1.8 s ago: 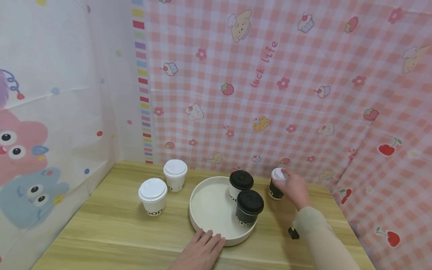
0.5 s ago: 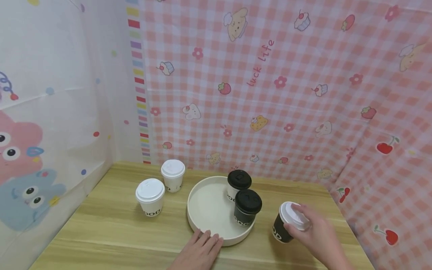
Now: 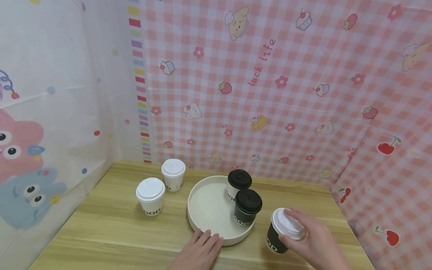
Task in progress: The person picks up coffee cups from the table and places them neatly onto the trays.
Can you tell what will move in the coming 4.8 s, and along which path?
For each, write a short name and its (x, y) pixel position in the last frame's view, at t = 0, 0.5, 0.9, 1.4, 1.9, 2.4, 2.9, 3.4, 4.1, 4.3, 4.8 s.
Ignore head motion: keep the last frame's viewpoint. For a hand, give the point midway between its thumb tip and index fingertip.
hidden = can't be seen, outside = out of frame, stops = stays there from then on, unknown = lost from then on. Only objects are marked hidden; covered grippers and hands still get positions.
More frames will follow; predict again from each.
black coffee cup with white lid: (283, 230) (271, 230) (253, 222) (240, 215) (236, 217) (233, 219) (231, 220) stops
right hand: (278, 220) (265, 222) (249, 216) (237, 210) (232, 212) (229, 215) (227, 216) (226, 217) (224, 217) (224, 215) (224, 213)

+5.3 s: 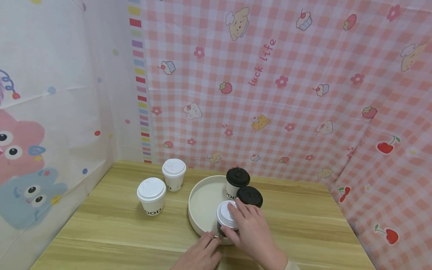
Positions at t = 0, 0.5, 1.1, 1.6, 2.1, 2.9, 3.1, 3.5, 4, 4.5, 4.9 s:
black coffee cup with white lid: (229, 219) (229, 219) (228, 219) (229, 219) (229, 219) (229, 219) (229, 219) (229, 219) (229, 219) (235, 218) (242, 216)
white coffee cup with black lid: (237, 183) (237, 183) (237, 183) (237, 183) (237, 183) (237, 183) (237, 183) (237, 183) (237, 183) (232, 181) (226, 180)
left hand: (217, 255) (217, 255) (216, 255) (217, 256) (217, 256) (198, 247) (189, 238) (169, 212) (164, 189) (163, 187) (161, 185)
right hand: (225, 212) (224, 212) (223, 212) (232, 215) (244, 224) (240, 230) (240, 231) (238, 233) (239, 233) (244, 228) (247, 224)

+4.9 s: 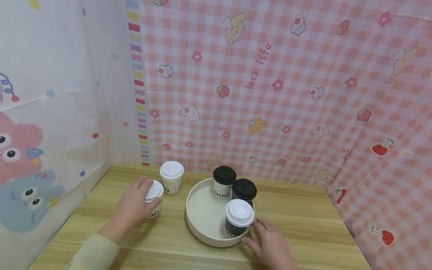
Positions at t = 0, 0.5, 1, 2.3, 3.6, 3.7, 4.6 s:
white coffee cup with white lid: (151, 199) (151, 199) (150, 199) (156, 198) (195, 209) (197, 209) (209, 216)
left hand: (159, 187) (158, 187) (157, 189) (163, 190) (199, 202) (202, 204) (213, 211)

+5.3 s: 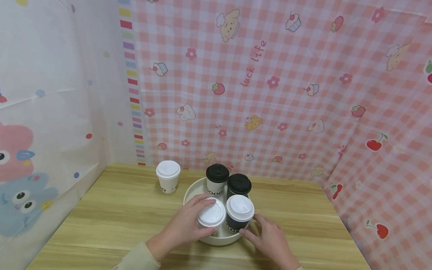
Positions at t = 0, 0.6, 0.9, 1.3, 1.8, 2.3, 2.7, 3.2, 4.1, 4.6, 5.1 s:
black coffee cup with white lid: (239, 214) (239, 214) (239, 214) (239, 214) (239, 214) (239, 214) (239, 214) (239, 214) (242, 207) stops
white coffee cup with white lid: (211, 217) (212, 217) (212, 217) (213, 217) (213, 217) (213, 217) (213, 217) (213, 217) (220, 218) (224, 219) (224, 219)
white coffee cup with black lid: (217, 180) (217, 180) (217, 180) (217, 180) (217, 180) (217, 180) (217, 180) (217, 180) (209, 181) stops
black coffee cup with black lid: (238, 188) (238, 188) (238, 188) (238, 188) (238, 188) (238, 188) (238, 188) (238, 188) (233, 184) stops
left hand: (215, 211) (216, 211) (216, 211) (216, 211) (217, 211) (217, 211) (217, 211) (209, 210) (172, 198) (165, 190) (164, 175)
right hand: (243, 219) (243, 219) (243, 219) (241, 228) (226, 239) (224, 240) (224, 241) (224, 240) (231, 236) stops

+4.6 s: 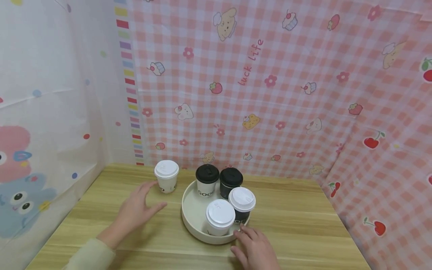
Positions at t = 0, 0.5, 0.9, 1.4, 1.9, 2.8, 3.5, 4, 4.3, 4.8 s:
left hand: (163, 189) (162, 174) (171, 165) (176, 164) (175, 165) (174, 165) (173, 166) (173, 166) (173, 166) (169, 164)

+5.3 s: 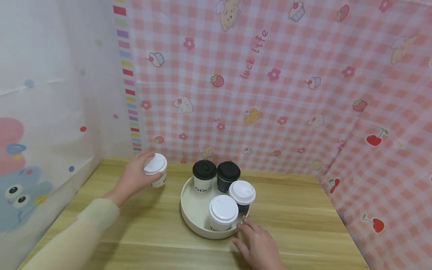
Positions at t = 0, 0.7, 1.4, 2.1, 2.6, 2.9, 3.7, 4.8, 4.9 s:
white coffee cup with white lid: (156, 170) (148, 169) (153, 170) (164, 178) (174, 186) (180, 190) (190, 195) (194, 199) (194, 199)
left hand: (160, 163) (151, 164) (157, 165) (167, 172) (177, 179) (183, 183) (193, 189) (198, 191) (198, 192)

